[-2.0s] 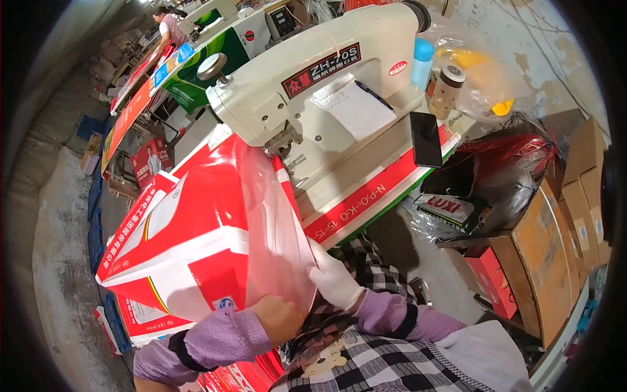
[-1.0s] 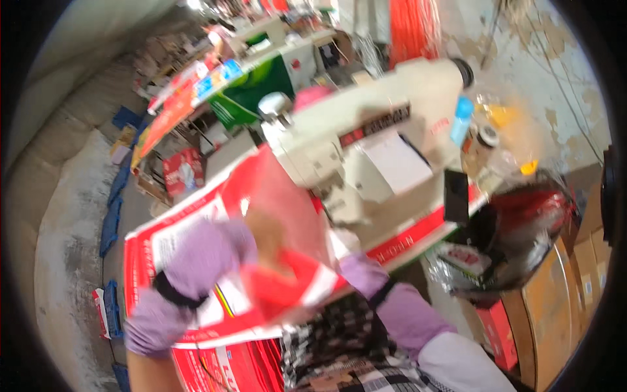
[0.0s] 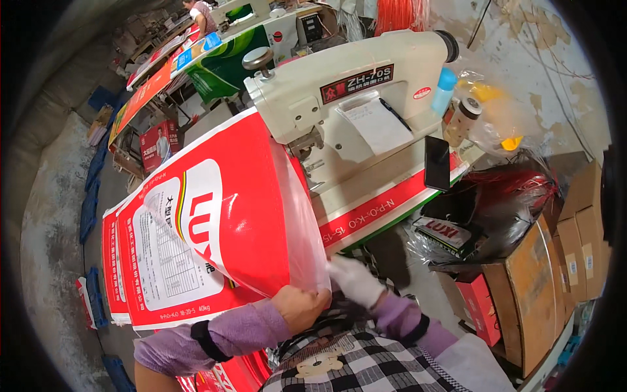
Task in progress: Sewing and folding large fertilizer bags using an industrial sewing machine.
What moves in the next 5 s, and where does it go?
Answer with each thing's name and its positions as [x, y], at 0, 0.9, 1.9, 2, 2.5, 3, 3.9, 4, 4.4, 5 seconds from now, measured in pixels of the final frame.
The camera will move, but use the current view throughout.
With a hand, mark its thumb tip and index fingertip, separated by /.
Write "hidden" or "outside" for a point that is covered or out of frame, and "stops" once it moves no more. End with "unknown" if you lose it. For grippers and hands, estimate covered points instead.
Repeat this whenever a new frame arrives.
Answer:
red and white LUXI fertilizer bag: [243, 218] [175, 192] [127, 236] [99, 240] [176, 254] [171, 244] [151, 216] [152, 235] [117, 308] [158, 360]
left hand: [322, 306]/[319, 300] [306, 290]/[318, 272] [80, 271]/[79, 269] [135, 282]/[136, 267] [251, 182]/[247, 176] [304, 201]/[297, 179] [164, 290]/[158, 278] [158, 316]/[155, 311] [199, 363]/[200, 356] outside
right hand: [326, 268]/[324, 263] [310, 216]/[307, 192] [299, 269]/[288, 257] [300, 281]/[293, 271] [315, 284]/[317, 285] [319, 283]/[323, 287] [227, 259]/[239, 259] [234, 315]/[228, 301] [206, 270]/[207, 255] [234, 326]/[240, 324]

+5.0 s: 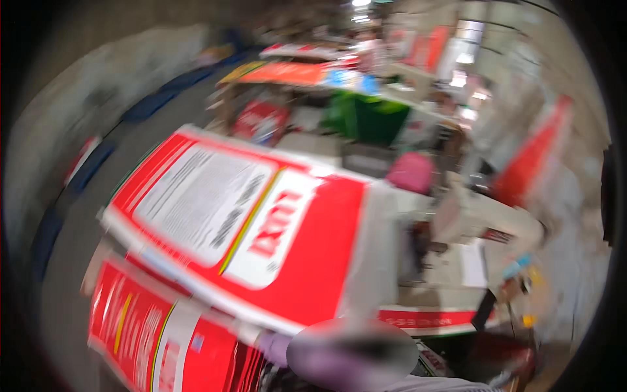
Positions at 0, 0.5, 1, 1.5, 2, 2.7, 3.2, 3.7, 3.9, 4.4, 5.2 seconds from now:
red and white LUXI fertilizer bag: [162, 338] [170, 353] [232, 369] stops
red and white LUXI fertilizer bag: [250, 223] [250, 223] [250, 223] [263, 227] [251, 224] [245, 225] [241, 227] [244, 263] [234, 261] [230, 260] [346, 297]
left hand: outside outside [216, 362]/[216, 354] [330, 295]/[327, 298] [304, 292]/[308, 290] [293, 301]/[288, 303] [271, 335]/[268, 332] [205, 376]/[204, 377] [208, 371]/[204, 371] [173, 348]/[175, 338] [383, 238]/[392, 242]
right hand: [227, 337]/[233, 338] [268, 357]/[272, 356] [269, 382]/[267, 378] [368, 295]/[367, 299] [329, 305]/[336, 295] [306, 329]/[303, 321] [289, 321]/[293, 320] [366, 263]/[379, 259] [373, 267]/[378, 259] [342, 269]/[341, 258] [394, 377]/[397, 365]

